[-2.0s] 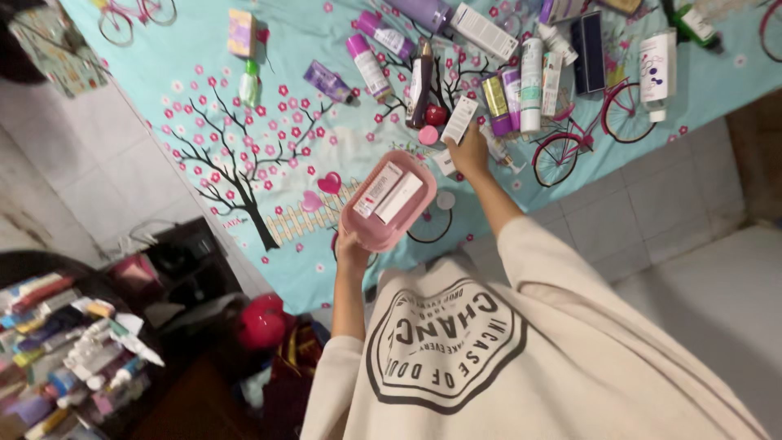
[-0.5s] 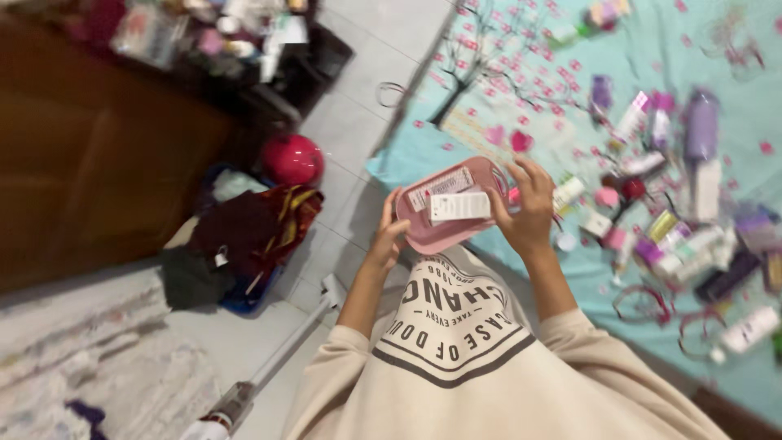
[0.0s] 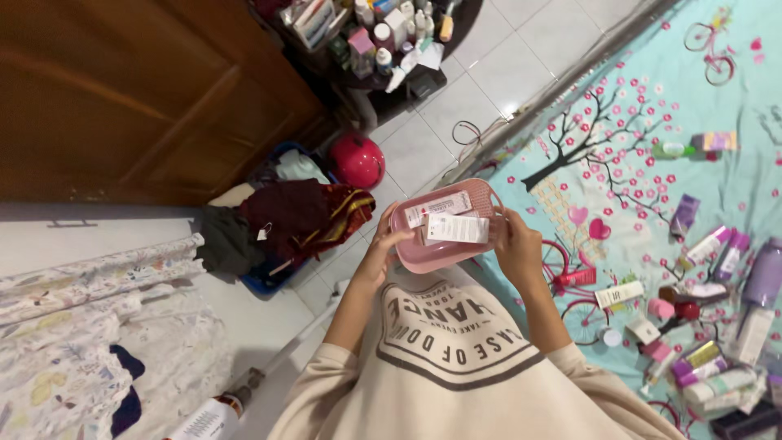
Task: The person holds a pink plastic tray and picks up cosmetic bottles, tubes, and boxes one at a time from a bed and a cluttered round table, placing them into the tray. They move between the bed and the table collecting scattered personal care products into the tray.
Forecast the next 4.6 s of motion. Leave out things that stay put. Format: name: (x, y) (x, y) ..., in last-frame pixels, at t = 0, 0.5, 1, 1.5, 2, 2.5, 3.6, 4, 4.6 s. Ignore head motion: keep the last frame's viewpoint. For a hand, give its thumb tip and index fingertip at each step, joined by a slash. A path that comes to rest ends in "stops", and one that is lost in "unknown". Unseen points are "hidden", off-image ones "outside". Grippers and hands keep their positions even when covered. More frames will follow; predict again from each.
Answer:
pink plastic tray: (445, 225) (428, 131) (425, 39) (428, 2) outside outside outside outside outside
white and purple box: (458, 229) (438, 124) (433, 25) outside outside outside outside outside outside
white box with red logo: (437, 208) (419, 114) (419, 25) outside outside outside outside outside outside
slim white box: (430, 236) (410, 145) (405, 57) (407, 15) outside outside outside outside outside
left hand: (408, 234)/(399, 202) (368, 138)/(370, 123) (375, 66)/(372, 30) (379, 21)/outside outside outside outside outside outside
right hand: (500, 221)/(497, 208) (485, 118)/(487, 108) (486, 28)/(490, 14) outside outside outside outside outside outside

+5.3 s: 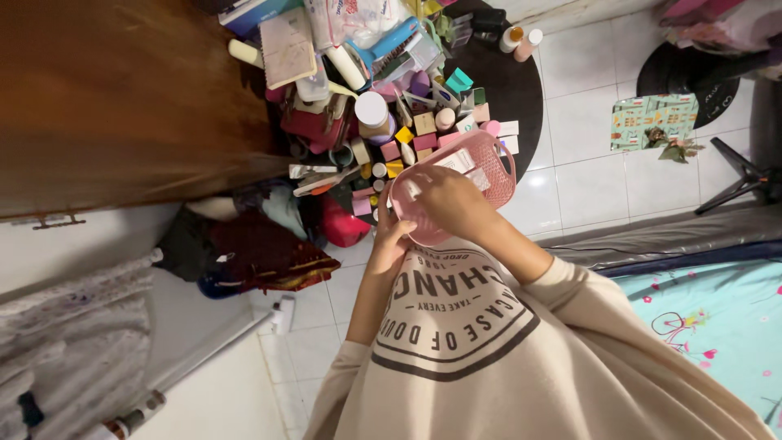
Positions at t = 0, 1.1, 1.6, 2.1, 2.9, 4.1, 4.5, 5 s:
pink plastic tray: (455, 186) (443, 182) (434, 149) (446, 138) (461, 145) (413, 148) (417, 144) (413, 137)
white box with red logo: (447, 167) (449, 171) (559, 98) (506, 106) hidden (510, 111) stops
slim white box: (477, 180) (442, 196) (446, 152) (457, 141) (468, 151) (574, 85) (512, 82) (495, 97)
left hand: (409, 226)/(391, 182) (410, 219)/(386, 180) (407, 201)/(381, 164) (422, 188)/(393, 155) (433, 193)/(396, 158) (388, 197)/(365, 165) (397, 189)/(372, 168) (394, 181)/(371, 164)
right hand: (416, 201)/(414, 174) (461, 173)/(481, 141) (557, 108)/(578, 79) (503, 119)/(501, 98) (509, 138)/(505, 116) (565, 87)/(593, 54) (499, 82)/(524, 72) (485, 102)/(502, 94)

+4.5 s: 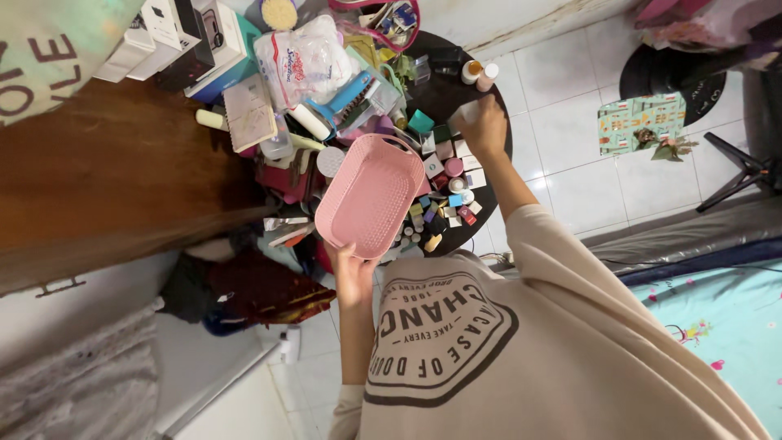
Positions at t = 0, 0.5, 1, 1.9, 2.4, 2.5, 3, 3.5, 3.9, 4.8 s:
pink plastic tray: (370, 196) (366, 190) (372, 201) (410, 400) outside outside outside outside outside outside
slim white box: (467, 117) (457, 129) (456, 134) hidden hidden hidden hidden hidden hidden hidden
left hand: (351, 244)/(331, 220) (347, 237)/(330, 217) (340, 248)/(332, 216) (368, 398)/(393, 357) outside outside outside outside outside outside
right hand: (457, 117)/(479, 105) (449, 134)/(465, 125) (505, 155)/(518, 143) outside/(451, 429) outside outside outside outside outside outside

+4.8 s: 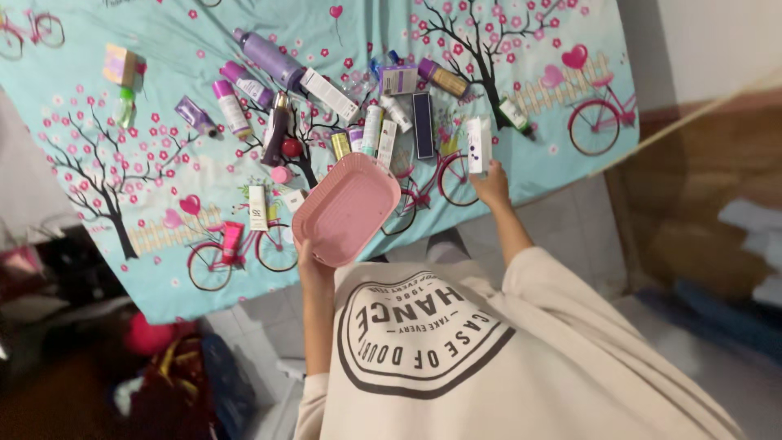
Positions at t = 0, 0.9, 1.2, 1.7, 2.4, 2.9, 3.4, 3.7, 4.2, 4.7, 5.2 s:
pink plastic tray: (346, 209) (359, 243) (348, 279) (303, 313) (259, 233) (252, 203) (247, 223) (238, 264) (177, 399) outside outside
clear bottle with white label and cap: (479, 145) (383, 189) (343, 308) (290, 361) (274, 234) (266, 203) (263, 220) (255, 275) (197, 398) (127, 438) outside
large purple NIA-HYA bottle: (270, 59) (270, 59) (270, 59) (270, 59) (270, 59) (263, 52) (191, 148) (179, 279) (146, 409) outside outside
left hand: (312, 238)/(302, 213) (338, 280)/(313, 262) (326, 314)/(306, 286) (293, 355)/(278, 325) (243, 279)/(225, 253) (236, 248)/(218, 226) (234, 260)/(212, 232) (234, 310)/(203, 284) outside/(158, 421) outside outside
right hand: (467, 172)/(491, 156) (422, 209)/(412, 168) (356, 306)/(342, 274) (295, 344)/(279, 327) (313, 135)/(317, 124) (284, 86)/(296, 62) (213, 194)/(195, 141) (208, 300)/(200, 265) (132, 419)/(95, 389) outside outside

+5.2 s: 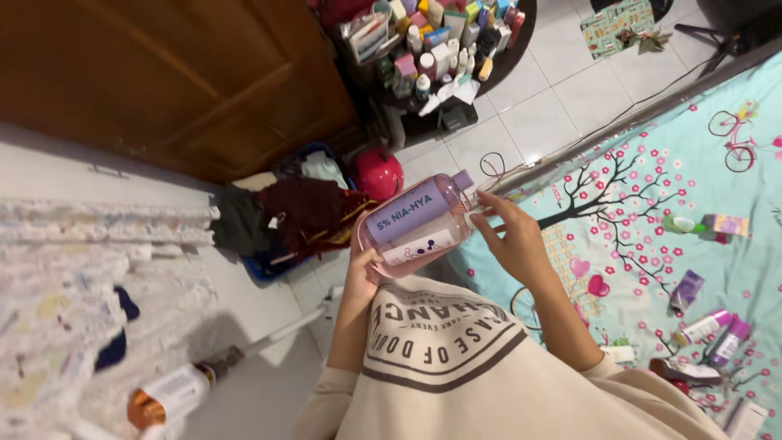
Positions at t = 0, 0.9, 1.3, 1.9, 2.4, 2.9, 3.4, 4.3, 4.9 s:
pink plastic tray: (414, 227) (463, 60) outside outside outside outside outside outside outside
clear bottle with white label and cap: (424, 243) (461, 51) outside outside outside outside outside outside outside
large purple NIA-HYA bottle: (414, 210) (469, 20) outside outside outside outside outside outside outside
left hand: (375, 257)/(368, 213) (412, 68)/(423, 33) outside outside outside outside outside outside outside
right hand: (473, 218)/(478, 191) (523, 5)/outside outside outside outside outside outside outside outside

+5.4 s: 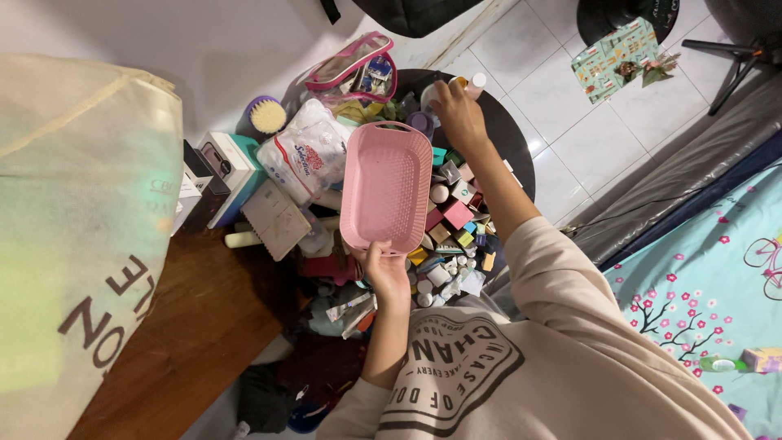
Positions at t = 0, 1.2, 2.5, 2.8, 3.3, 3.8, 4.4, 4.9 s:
pink plastic tray: (386, 188) (441, 368) outside outside outside outside outside outside
clear bottle with white label and cap: (435, 98) (485, 255) hidden hidden hidden hidden hidden hidden
left hand: (385, 244)/(350, 221) (413, 430)/(392, 377) outside outside outside outside outside outside
right hand: (435, 105)/(435, 86) outside outside outside outside outside outside outside

